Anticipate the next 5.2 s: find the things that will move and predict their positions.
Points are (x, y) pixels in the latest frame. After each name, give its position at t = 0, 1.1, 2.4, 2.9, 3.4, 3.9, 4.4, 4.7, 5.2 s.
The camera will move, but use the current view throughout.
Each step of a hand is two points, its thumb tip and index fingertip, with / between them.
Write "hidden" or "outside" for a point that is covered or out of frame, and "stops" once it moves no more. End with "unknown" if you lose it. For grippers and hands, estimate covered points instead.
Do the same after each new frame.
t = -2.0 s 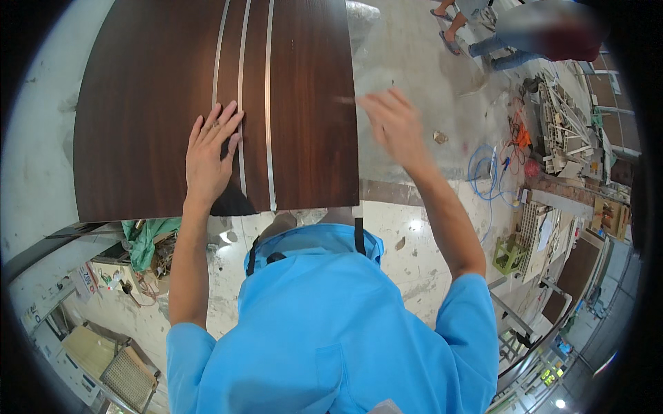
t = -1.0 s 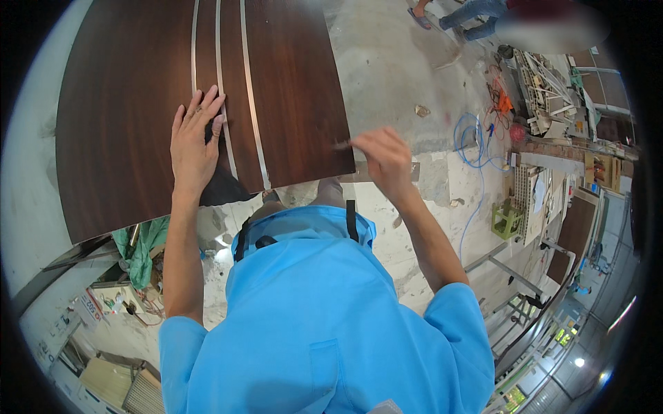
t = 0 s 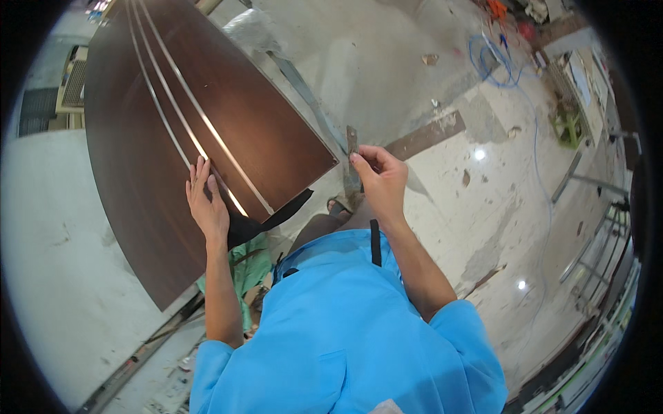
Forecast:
small metal scraper blade: (352, 143) (344, 146) (349, 134) (342, 155) (333, 154) (318, 177) (340, 152) (303, 191) (321, 175)
right hand: (354, 157)/(354, 151) (346, 161)/(346, 157) (355, 150)/(357, 144) (358, 156)/(346, 153) (366, 165)/(353, 157) (330, 187)/(330, 182) (342, 167)/(344, 164) (315, 192)/(316, 188) (320, 190)/(320, 190)

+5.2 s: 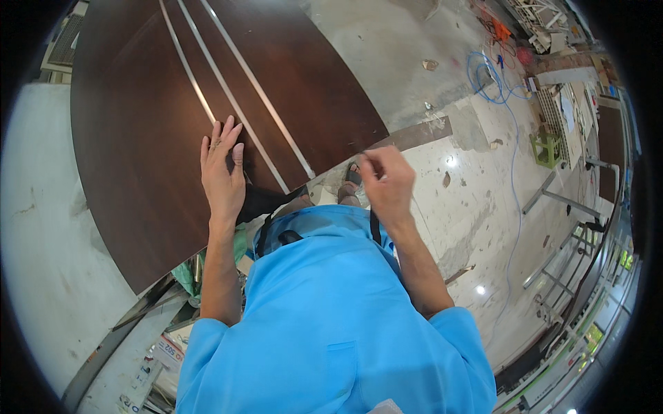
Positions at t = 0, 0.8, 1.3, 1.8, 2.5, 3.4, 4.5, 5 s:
small metal scraper blade: (358, 149) (362, 150) (322, 166) (344, 167) (330, 165) (414, 123) (342, 159) (373, 138)
black cloth: (260, 201) (255, 205) (255, 205) (254, 206) (254, 205) (251, 209) (253, 204) (276, 191)
left hand: (241, 142)/(241, 124) (241, 149)/(241, 131) (240, 149)/(240, 130) (237, 148)/(238, 131) (232, 147)/(234, 132) (228, 149)/(230, 134) (222, 146)/(224, 133) (281, 80)/(281, 69)
right hand: (354, 164)/(355, 163) (352, 173)/(354, 170) (347, 169)/(347, 168) (353, 171)/(356, 168) (354, 162)/(359, 162) (403, 136)/(406, 135) (359, 156)/(362, 153) (372, 134)/(369, 137)

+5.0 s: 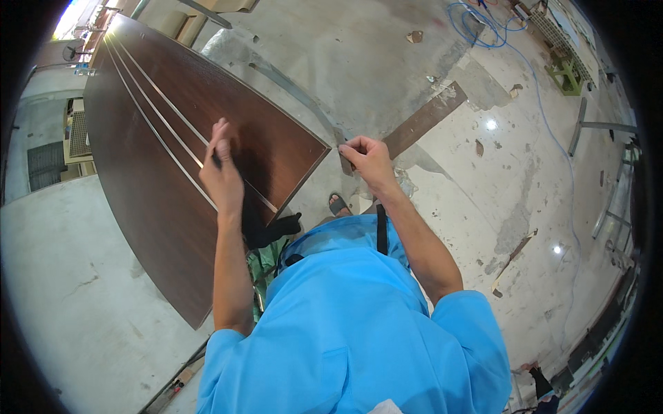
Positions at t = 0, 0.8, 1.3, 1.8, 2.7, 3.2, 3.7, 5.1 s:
small metal scraper blade: (342, 146) (369, 141) (418, 144) (417, 140) (346, 139) (335, 155) (340, 134) (342, 150)
black cloth: (259, 228) (340, 162) (390, 124) (279, 177) (224, 227) (228, 221) (228, 220) (274, 199)
left hand: (224, 140)/(228, 127) (347, 146)/(350, 134) (346, 201)/(350, 198) (271, 81)/(251, 70) (228, 239)/(222, 229) (233, 232)/(227, 224) (233, 233)/(226, 225) (272, 208)/(271, 191)
right hand: (337, 143)/(338, 147) (367, 140)/(367, 142) (418, 143)/(416, 145) (417, 138)/(417, 141) (355, 152)/(351, 146) (338, 161)/(338, 159) (352, 140)/(355, 136) (358, 142)/(341, 137)

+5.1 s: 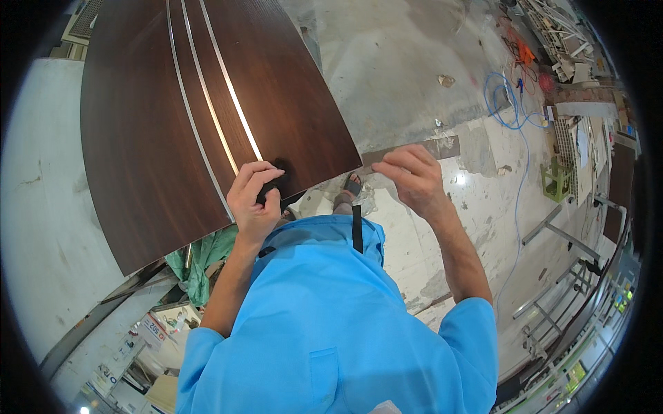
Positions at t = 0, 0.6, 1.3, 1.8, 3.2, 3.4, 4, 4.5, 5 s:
small metal scraper blade: (368, 170) (353, 164) (353, 165) (362, 193) (398, 145) (402, 130) (336, 107) (361, 137) (376, 164)
black cloth: (276, 182) (274, 181) (274, 181) (275, 178) (331, 183) (325, 178) (309, 190) (163, 261) (124, 241)
left hand: (268, 189)/(277, 173) (267, 188)/(274, 173) (269, 186)/(273, 171) (269, 185)/(273, 170) (346, 142)/(352, 124) (336, 119)/(336, 94) (298, 203)/(301, 185) (90, 250)/(91, 253) (95, 204)/(94, 202)
right hand: (385, 169)/(376, 159) (379, 171)/(369, 161) (377, 171)/(367, 162) (378, 175)/(366, 169) (399, 151)/(400, 145) (400, 134)/(402, 127) (367, 110)/(350, 102) (374, 139)/(361, 133) (377, 168)/(372, 157)

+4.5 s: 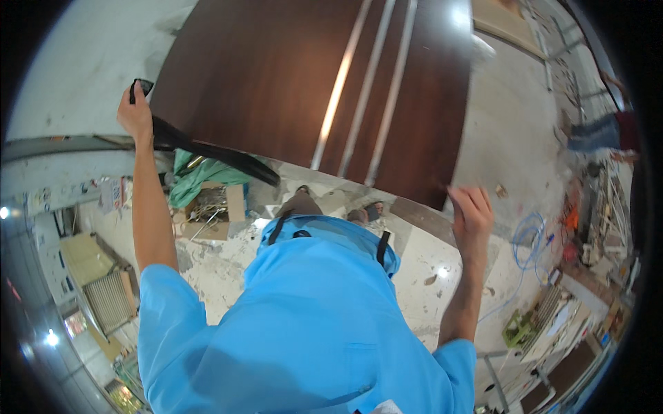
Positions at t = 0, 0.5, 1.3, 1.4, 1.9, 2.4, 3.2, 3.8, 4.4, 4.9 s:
small metal scraper blade: (449, 189) (442, 216) (394, 200) (388, 198) (314, 166) (377, 193) (392, 188) (377, 180) (344, 173) (339, 180)
black cloth: (192, 145) (167, 101) (188, 62) (187, 62) (191, 60) stops
left hand: (137, 81)/(134, 83) (172, 49)/(171, 46) (193, 57)/(195, 48) stops
right hand: (455, 198)/(452, 187) (439, 219)/(444, 209) (363, 201)/(366, 192) (364, 203)/(367, 194) (329, 186)/(328, 177) (361, 194)/(363, 188) (368, 198)/(374, 191) (370, 188)/(374, 183) (361, 188)/(363, 183) (354, 199)/(355, 190)

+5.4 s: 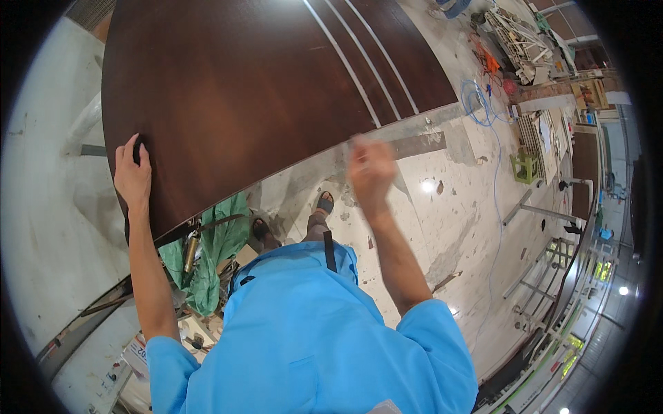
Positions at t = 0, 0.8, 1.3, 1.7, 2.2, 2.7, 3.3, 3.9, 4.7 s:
small metal scraper blade: (352, 138) (382, 124) (328, 147) (299, 164) (346, 134) (390, 124) (380, 125) (340, 138) (281, 172)
black cloth: (138, 151) (125, 203) stops
left hand: (139, 148)/(133, 138) (127, 196)/(121, 199) stops
right hand: (348, 157)/(345, 146) (376, 145)/(373, 138) (347, 152)/(344, 143) (323, 167)/(318, 161) (353, 148)/(351, 140) (377, 144)/(378, 135) (374, 143)/(374, 134) (353, 151)/(349, 142) (339, 157)/(337, 152)

